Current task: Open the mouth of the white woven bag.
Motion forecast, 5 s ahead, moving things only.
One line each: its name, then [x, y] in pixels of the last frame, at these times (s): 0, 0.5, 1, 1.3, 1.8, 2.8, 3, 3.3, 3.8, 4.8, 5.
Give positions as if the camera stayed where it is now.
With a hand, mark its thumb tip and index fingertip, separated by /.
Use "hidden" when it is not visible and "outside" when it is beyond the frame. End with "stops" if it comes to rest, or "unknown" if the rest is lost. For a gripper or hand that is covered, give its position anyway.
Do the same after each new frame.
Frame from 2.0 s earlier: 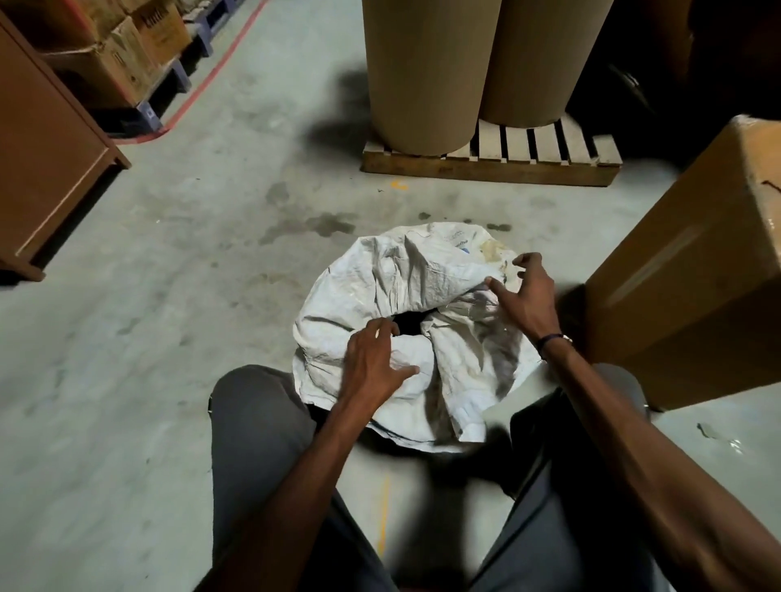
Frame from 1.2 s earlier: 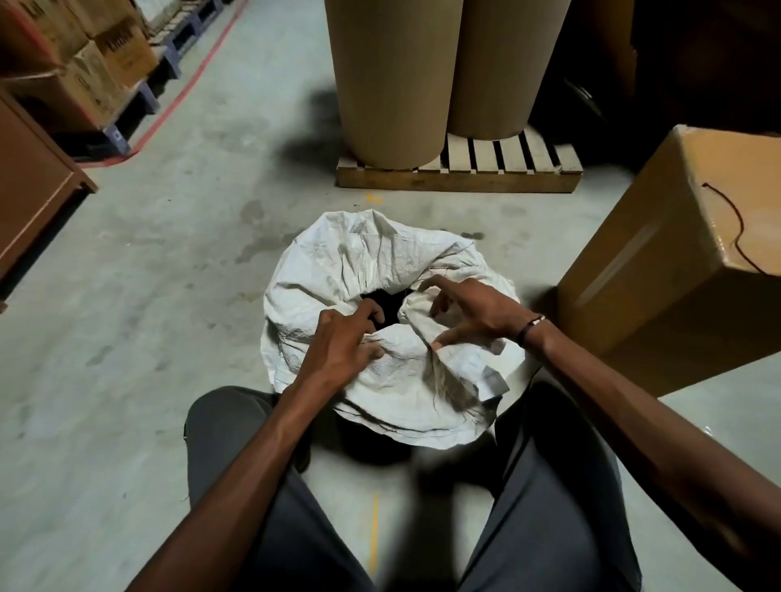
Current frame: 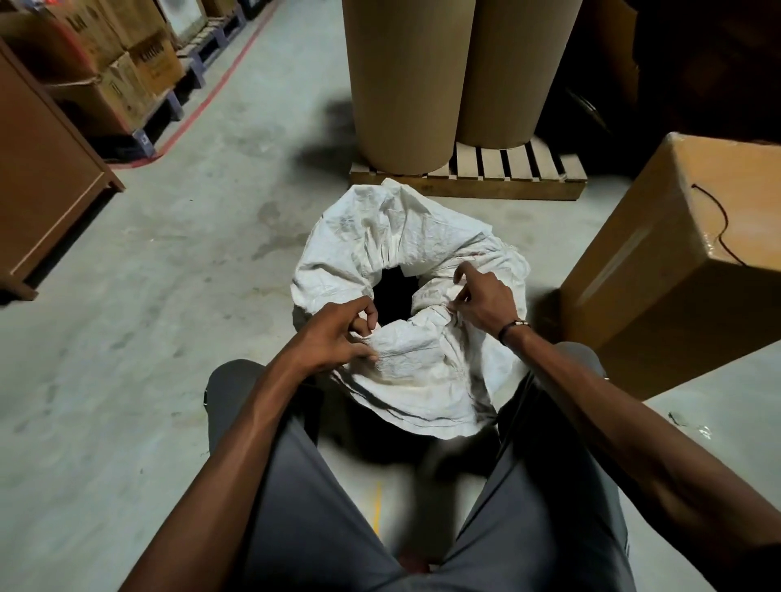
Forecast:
white woven bag: [406, 308] [415, 305] [423, 318] [425, 320] [408, 301] [415, 315] [408, 313] [414, 317] [414, 315] [409, 298] [407, 302]
left hand: [373, 360]/[366, 331] [361, 368]/[350, 330] [363, 336]/[336, 299] [348, 321]/[328, 302] [310, 274]/[308, 280] [358, 320]/[341, 273] [325, 340]/[320, 274] [340, 337]/[332, 301] [423, 375]/[422, 364] [377, 317]/[377, 258] [386, 326]/[376, 267]
right hand: [453, 307]/[461, 284] [480, 280]/[500, 269] [476, 297]/[495, 289] [474, 300]/[493, 294] [495, 292]/[516, 295] [438, 320]/[434, 283] [462, 299]/[439, 266] [445, 292]/[440, 271] [434, 325]/[452, 309] [444, 297]/[437, 289] [438, 322]/[422, 282]

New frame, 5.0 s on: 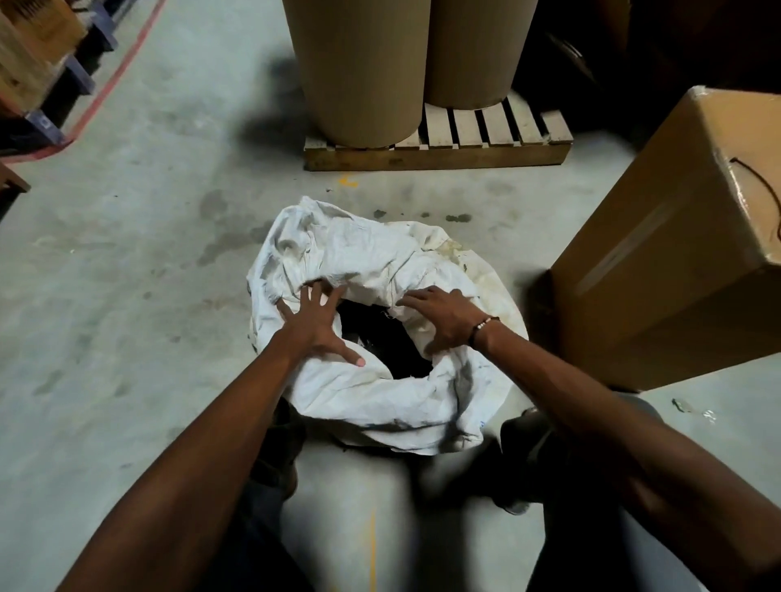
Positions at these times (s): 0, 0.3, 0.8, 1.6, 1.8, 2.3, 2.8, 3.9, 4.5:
white woven bag: [384, 330] [378, 328] [389, 341] [392, 337] [391, 341] [394, 341] stops
left hand: [361, 365]/[343, 285] [302, 370]/[327, 302] [349, 351]/[337, 293] [339, 412]/[329, 339] [328, 402]/[311, 344] [376, 449]/[357, 369] [389, 411]/[374, 373] [333, 262]/[321, 265] [325, 318]/[283, 315]
right hand: [426, 354]/[401, 301] [464, 303]/[431, 273] [412, 412]/[408, 332] [452, 335]/[410, 295] [444, 339]/[421, 290] [457, 428]/[447, 336] [442, 418]/[428, 340] [468, 265]/[484, 284] [441, 304]/[447, 262]

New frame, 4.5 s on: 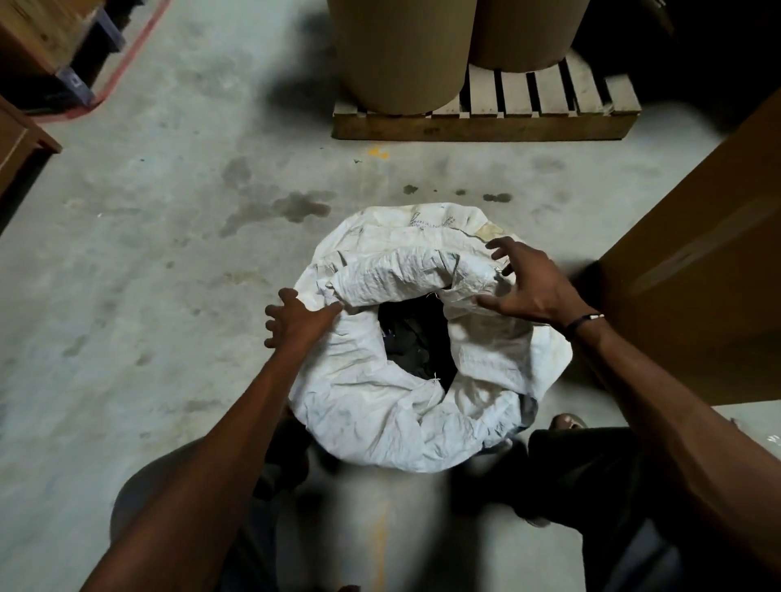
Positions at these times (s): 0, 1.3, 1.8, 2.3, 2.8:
white woven bag: [425, 337] [425, 340] [426, 336] [428, 355] [425, 355]
left hand: [344, 307]/[299, 300] [379, 379]/[367, 353] [357, 342]/[329, 344] [356, 378]/[341, 360] [414, 459]/[405, 416]
right hand: [477, 302]/[487, 252] [490, 367]/[519, 343] [569, 335]/[598, 315] [563, 338]/[599, 330] [479, 447]/[478, 422]

